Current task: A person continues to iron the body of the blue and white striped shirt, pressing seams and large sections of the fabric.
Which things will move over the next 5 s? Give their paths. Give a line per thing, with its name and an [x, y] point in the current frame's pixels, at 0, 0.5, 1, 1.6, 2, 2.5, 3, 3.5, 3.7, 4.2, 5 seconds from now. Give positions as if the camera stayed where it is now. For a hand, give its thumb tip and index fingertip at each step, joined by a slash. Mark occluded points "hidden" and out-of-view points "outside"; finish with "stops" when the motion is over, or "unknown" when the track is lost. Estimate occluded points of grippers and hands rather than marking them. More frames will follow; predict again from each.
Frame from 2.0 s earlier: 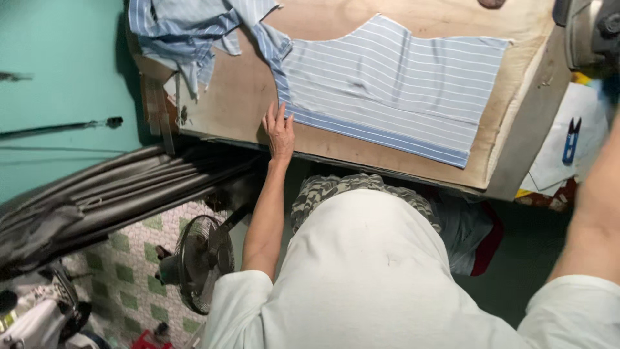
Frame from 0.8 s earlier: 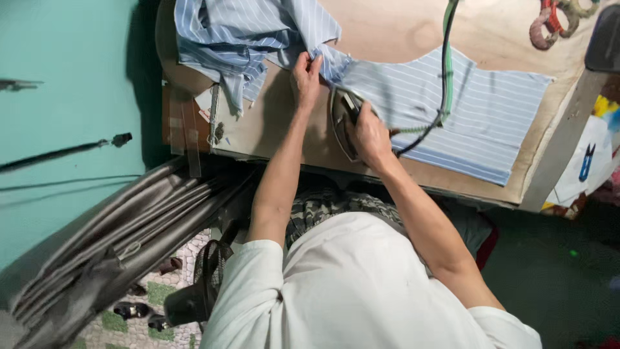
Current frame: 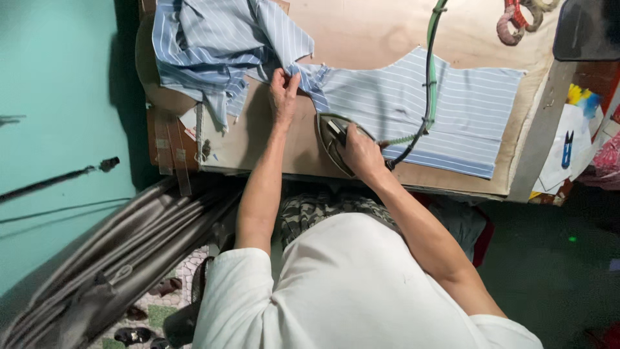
blue and white striped shirt: [373, 100] [374, 104] [374, 104] [374, 104] [374, 104] [374, 104] [361, 107] [374, 110] [371, 109] [385, 126] [371, 148]
steam iron with green hose: [341, 143] [399, 159] [484, 177] [442, 185] [475, 188] [487, 156] [511, 110] [552, 84] [584, 57] [588, 64] [588, 64]
left hand: [302, 66]/[294, 68] [354, 131]/[328, 108] [352, 134]/[332, 115] [360, 134]/[333, 113] [356, 135]/[331, 116] [358, 134]/[332, 115] [337, 109]/[318, 98] [334, 102]/[316, 98] [322, 67]/[289, 71] [373, 94]/[366, 109] [247, 271]/[242, 273]
right hand: [338, 148]/[352, 131] [407, 171]/[409, 162] [494, 194]/[507, 185] [442, 198]/[458, 192] [484, 186]/[497, 195] [504, 149]/[516, 155] [527, 100]/[538, 104] [564, 55]/[577, 60] [601, 29]/[612, 54] [527, 36]/[531, 36] [515, 50]/[514, 69]

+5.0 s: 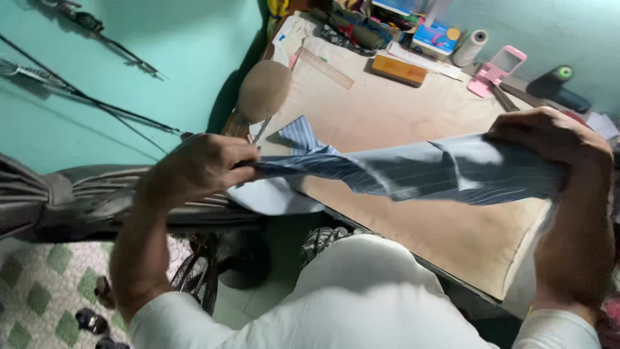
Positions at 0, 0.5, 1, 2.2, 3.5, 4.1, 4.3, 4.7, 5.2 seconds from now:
blue and white striped shirt: [373, 173] [375, 147] [431, 125] [411, 129] [455, 166] [461, 166] [464, 165] [464, 161] [463, 159]
left hand: [254, 179]/[251, 178] [357, 87]/[359, 86] [386, 46]/[400, 35] [320, 127]/[324, 118] unknown
right hand: [494, 135]/[495, 151] [374, 187]/[390, 156] [519, 170]/[523, 169] [459, 145]/[460, 118] [501, 154]/[516, 144] [515, 181]/[514, 177] [508, 180]/[518, 170] [439, 200]/[453, 193] [409, 218]/[409, 213]

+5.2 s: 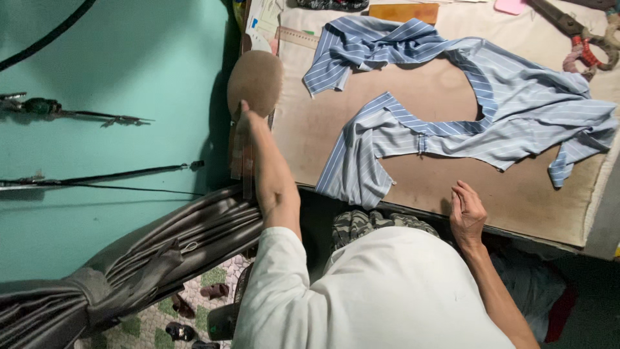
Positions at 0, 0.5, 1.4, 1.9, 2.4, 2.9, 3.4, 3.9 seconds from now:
blue and white striped shirt: [504, 107] [504, 107] [514, 118] [504, 123] [510, 111] [510, 110] [504, 113] [504, 111]
tan oval pressing cushion: [255, 85] [367, 106] [415, 162] stops
left hand: [244, 89]/[243, 115] [359, 138]/[356, 138] [402, 152]/[406, 148] [393, 179]/[387, 174] [370, 122]/[379, 106] [435, 167]/[441, 143] [407, 163]/[407, 160] [419, 138]/[423, 126]
right hand: [453, 193]/[452, 186] [422, 168]/[415, 166] [447, 158]/[460, 158] [490, 161]/[496, 149] [478, 138]/[487, 114] [461, 122]/[465, 100] [463, 152]/[463, 153] [407, 168]/[421, 136]

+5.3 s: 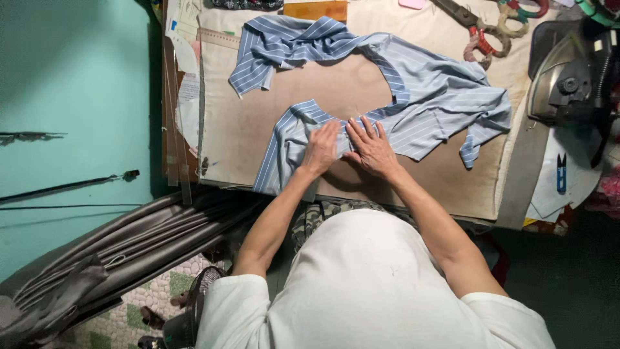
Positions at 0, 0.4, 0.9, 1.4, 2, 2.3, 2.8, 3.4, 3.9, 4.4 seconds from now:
steam iron with green hose: [564, 85] [564, 85] [564, 85] [561, 84] [361, 151] [364, 152] [355, 132] [350, 156] [368, 151] [389, 173]
left hand: [340, 140]/[348, 120] [360, 133]/[356, 117] [359, 139]/[353, 118] [353, 140]/[352, 125] [338, 122]/[343, 111] [340, 111]/[338, 104] [320, 120]/[323, 105] [289, 125]/[298, 113] [340, 131]/[342, 117] [361, 122]/[368, 113]
right hand: [337, 157]/[341, 123] [338, 161]/[343, 125] [532, 70]/[558, 55] [575, 69]/[602, 47] [363, 141]/[377, 140] [368, 149]/[380, 142] [355, 139]/[364, 123] [351, 177]/[351, 162] [363, 147]/[383, 140] [390, 162]/[407, 161]

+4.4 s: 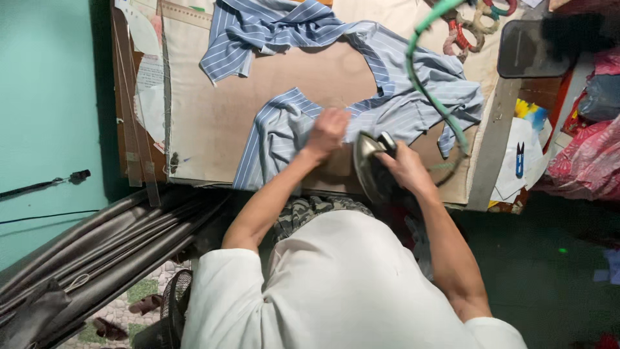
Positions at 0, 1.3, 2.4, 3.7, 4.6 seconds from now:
blue and white striped shirt: [402, 92] [400, 95] [398, 98] [406, 99] [404, 108]
steam iron with green hose: [378, 170] [387, 152] [342, 148] [536, 84] [526, 88]
left hand: [351, 119]/[358, 110] [317, 160]/[316, 158] [323, 180]/[323, 172] [321, 178]/[314, 162] [317, 129]/[306, 128]
right hand: [378, 158]/[392, 156] [392, 148]/[410, 151] [337, 159]/[346, 137] [457, 85]/[452, 69] [537, 32]/[531, 40]

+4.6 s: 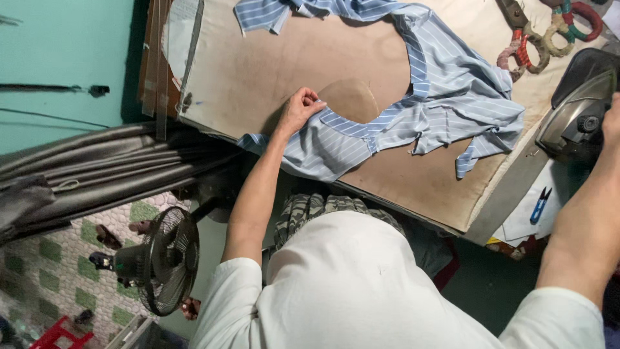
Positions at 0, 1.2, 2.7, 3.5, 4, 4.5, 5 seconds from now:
blue and white striped shirt: [431, 107] [416, 101] [442, 93] [394, 104] [397, 101] stops
steam iron with green hose: [581, 124] [351, 139] [583, 125] stops
left hand: [332, 104]/[322, 99] [332, 93]/[324, 91] [372, 23]/[381, 13] [312, 23]/[316, 12] [330, 77]/[339, 60] [366, 86]/[380, 84] [374, 83]/[368, 78]
right hand: [619, 59]/[608, 67] [350, 144]/[362, 134] [593, 97]/outside [337, 171]/[353, 164] [320, 144]/[357, 117] [327, 134]/[360, 102] [328, 135]/[362, 105]

